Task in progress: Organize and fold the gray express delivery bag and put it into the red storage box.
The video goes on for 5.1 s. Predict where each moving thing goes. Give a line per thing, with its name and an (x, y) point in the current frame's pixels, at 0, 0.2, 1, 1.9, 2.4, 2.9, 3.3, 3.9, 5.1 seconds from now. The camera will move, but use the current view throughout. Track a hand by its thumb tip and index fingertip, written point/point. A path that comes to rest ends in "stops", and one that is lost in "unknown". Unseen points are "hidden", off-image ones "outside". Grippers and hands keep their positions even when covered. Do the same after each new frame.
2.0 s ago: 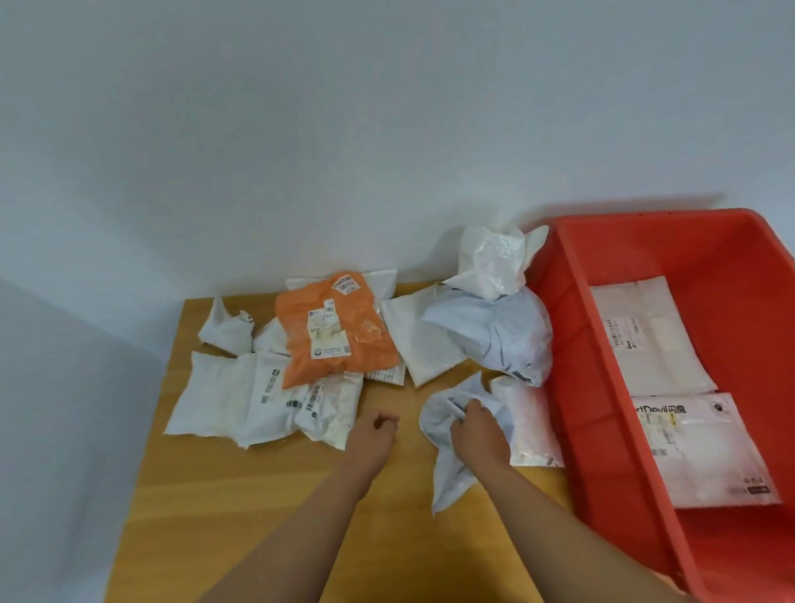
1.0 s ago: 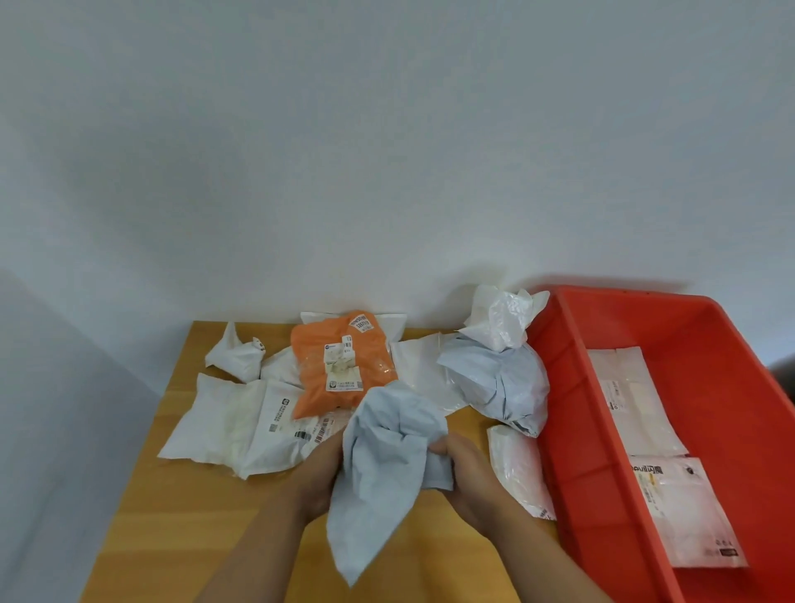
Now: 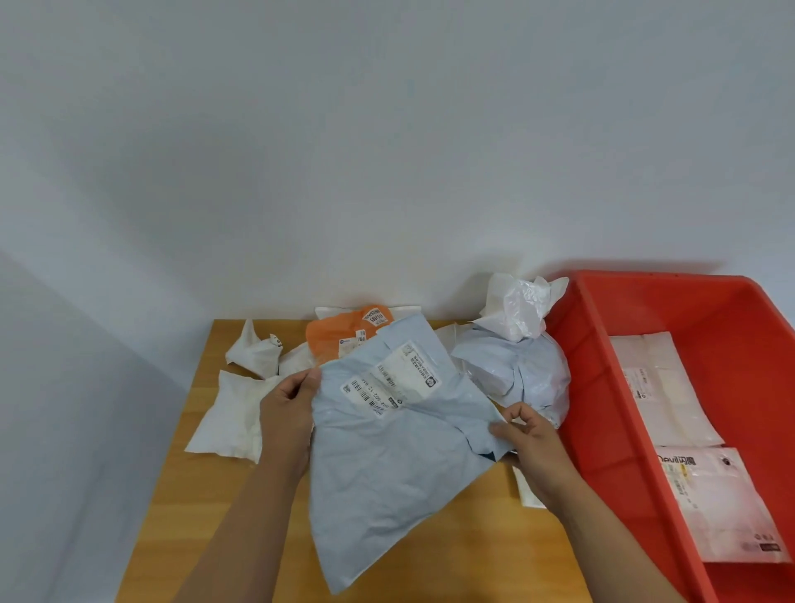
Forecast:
gray delivery bag with white label: (391, 448) (391, 466) (426, 483) (418, 454) (411, 467) (440, 483) (404, 458) (424, 519) (455, 536)
left hand: (319, 371)/(324, 369) (338, 371)/(343, 370) (388, 419)/(394, 404) (363, 401)/(375, 402) (356, 402)/(348, 428) (409, 405)/(408, 415) (327, 384)/(339, 399) (356, 445)/(360, 452) (406, 480)/(387, 455)
right hand: (488, 430)/(503, 432) (470, 426)/(471, 433) (497, 391)/(478, 396) (506, 399)/(505, 413) (506, 388)/(495, 396) (430, 397)/(431, 390) (465, 416)/(455, 416) (478, 437)/(483, 462) (464, 495)/(470, 464)

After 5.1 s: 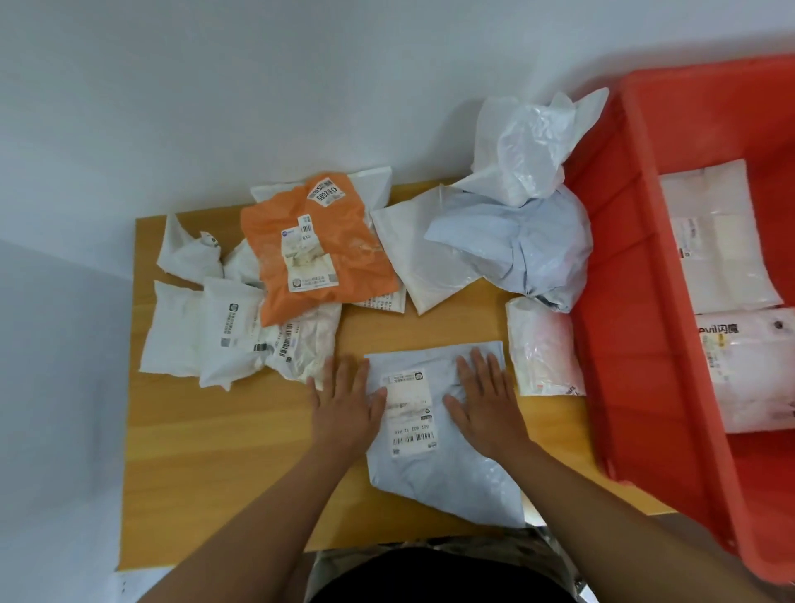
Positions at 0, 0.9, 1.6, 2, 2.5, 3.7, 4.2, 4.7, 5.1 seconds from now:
gray delivery bag with white label: (441, 435) (437, 425) (420, 408) (419, 411) (428, 408) (431, 429) (426, 427) (433, 443) (434, 426)
left hand: (383, 388)/(365, 356) (409, 384)/(399, 349) (395, 379)/(391, 343) (397, 381)/(392, 343) (402, 402)/(388, 345) (422, 450)/(395, 377) (434, 465)/(405, 387) (422, 472)/(401, 389) (430, 441)/(406, 353)
right hand: (449, 397)/(460, 355) (418, 386)/(429, 345) (410, 381)/(406, 337) (408, 384)/(403, 337) (411, 388)/(413, 341) (423, 465)/(438, 371) (424, 479)/(441, 391) (430, 462)/(443, 368) (421, 430)/(434, 351)

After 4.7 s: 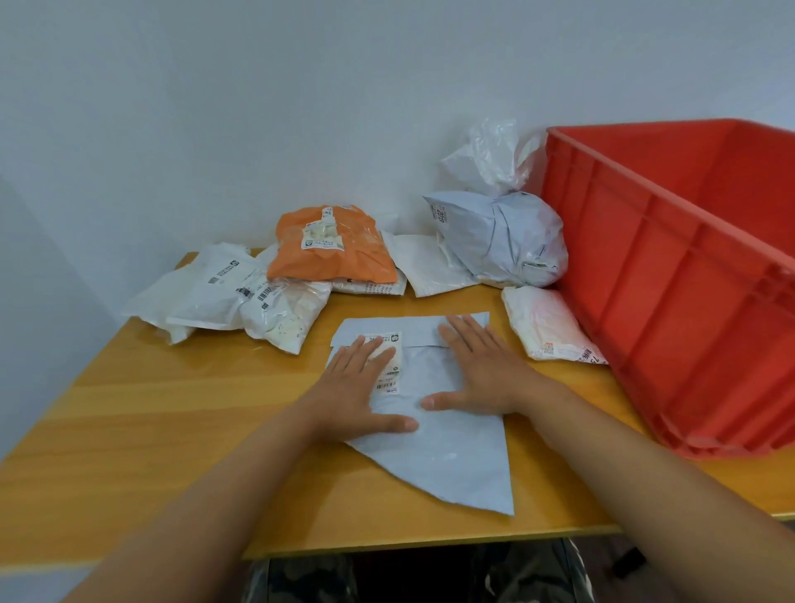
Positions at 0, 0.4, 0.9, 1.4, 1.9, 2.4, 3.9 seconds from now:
gray delivery bag with white label: (429, 404) (431, 406) (428, 403) (417, 400) (417, 402) (421, 396) (418, 314)
left hand: (413, 424)/(394, 345) (424, 380)/(402, 326) (417, 376)/(396, 320) (417, 440)/(403, 360) (419, 438)/(402, 358) (420, 438)/(400, 359) (322, 309)/(331, 309)
right hand: (424, 402)/(439, 321) (415, 396)/(431, 324) (415, 386)/(437, 318) (416, 455)/(432, 358) (429, 468)/(434, 374) (430, 492)/(449, 397) (512, 262)/(508, 270)

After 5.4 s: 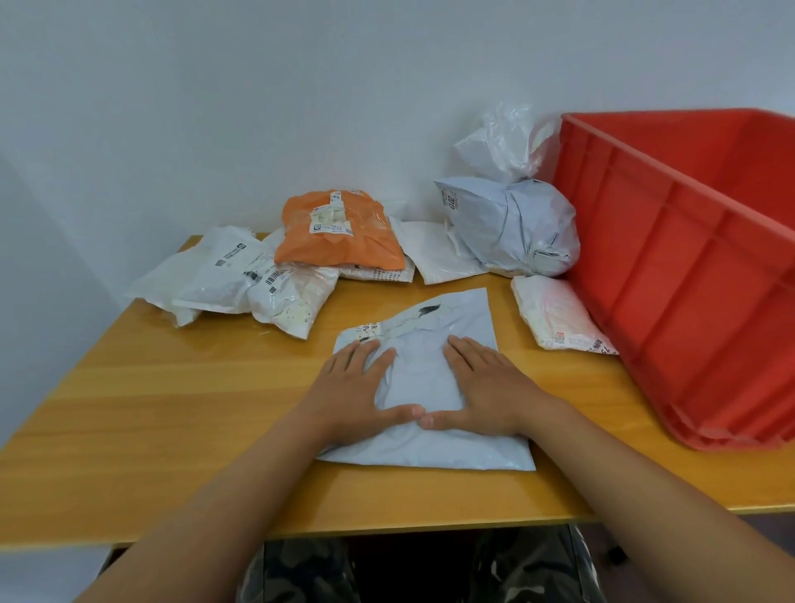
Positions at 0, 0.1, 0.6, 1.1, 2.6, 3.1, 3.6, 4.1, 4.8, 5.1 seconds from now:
gray delivery bag with white label: (425, 388) (422, 387) (423, 384) (422, 383) (426, 381) (424, 384) (427, 383) (427, 382) (424, 374) (421, 372)
left hand: (417, 408)/(393, 343) (418, 412)/(393, 343) (417, 407)/(405, 336) (420, 392)/(392, 331) (417, 373)/(403, 334) (404, 335)/(401, 312) (398, 336)/(400, 312) (401, 337)/(389, 307) (392, 328)/(380, 319) (409, 391)/(380, 340)
right hand: (421, 420)/(445, 340) (425, 420)/(440, 336) (425, 412)/(429, 332) (415, 410)/(440, 335) (425, 347)/(428, 322) (426, 324)/(413, 304) (434, 316)/(446, 288) (434, 314)/(453, 289) (422, 416)/(459, 338) (422, 415)/(461, 338)

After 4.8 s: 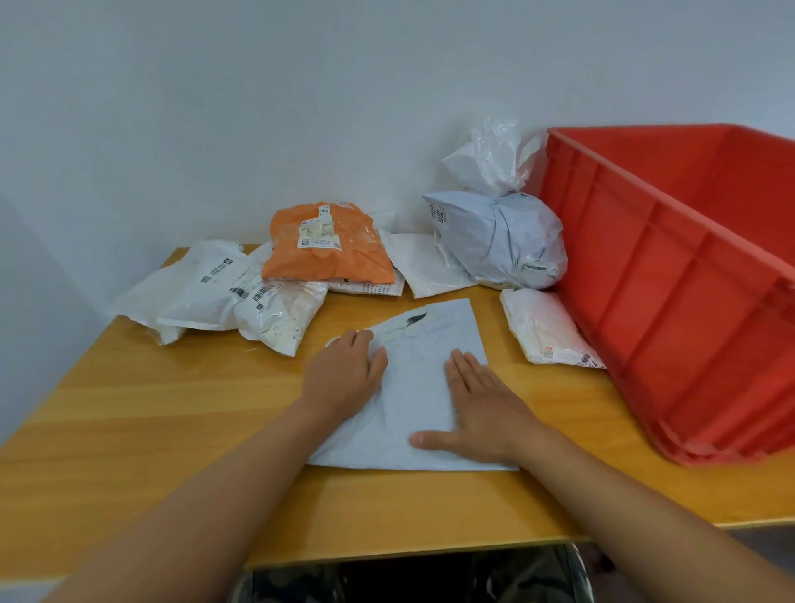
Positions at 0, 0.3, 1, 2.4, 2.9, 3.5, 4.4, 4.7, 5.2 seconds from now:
gray delivery bag with white label: (414, 392) (413, 394) (400, 395) (401, 398) (401, 399) (447, 295) outside outside outside
left hand: (381, 345)/(369, 335) (399, 411)/(369, 357) (383, 409)/(361, 363) (341, 361)/(313, 353) (344, 322)/(359, 315) (373, 160)/(356, 132) (545, 79)/(540, 63) (633, 94)/(658, 74) (739, 144)/(745, 156)
right hand: (412, 436)/(449, 354) (411, 435)/(451, 354) (405, 422)/(440, 358) (455, 369)/(495, 342) (470, 370)/(499, 340) (465, 190)/(508, 202) outside outside outside

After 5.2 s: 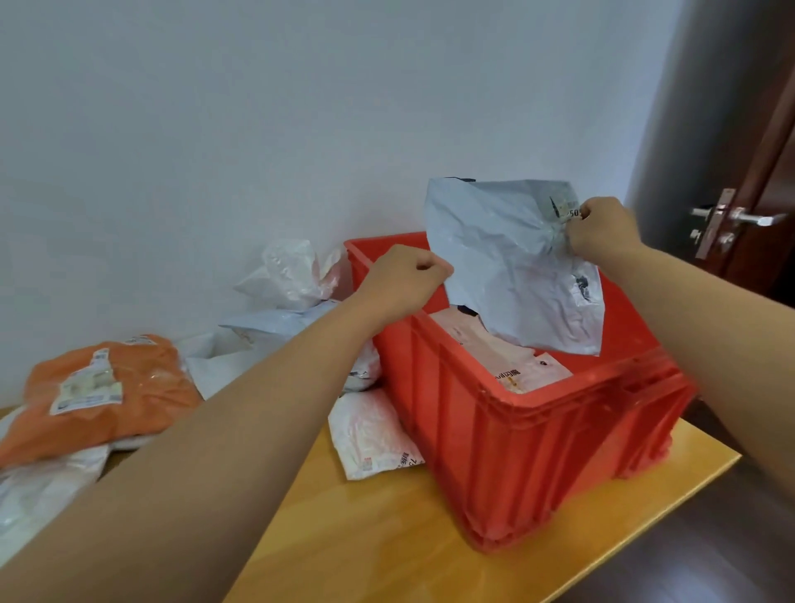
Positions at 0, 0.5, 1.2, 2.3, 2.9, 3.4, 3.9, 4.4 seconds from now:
gray delivery bag with white label: (515, 261) (502, 269) (492, 313) (474, 325) (474, 325) (474, 325) hidden hidden
left hand: (443, 267)/(453, 274) (448, 271)/(438, 240) (418, 290)/(421, 261) (422, 290)/(415, 262) (423, 289)/(417, 264) (413, 276)/(402, 261) (322, 347)/(313, 340) (131, 493)/(129, 461)
right hand: (583, 227)/(577, 233) (569, 244)/(560, 246) (517, 280)/(505, 280) (475, 335)/(465, 339) (461, 318)/(461, 325) (425, 223)/(427, 200) (319, 266)/(318, 241) (214, 398)/(220, 387)

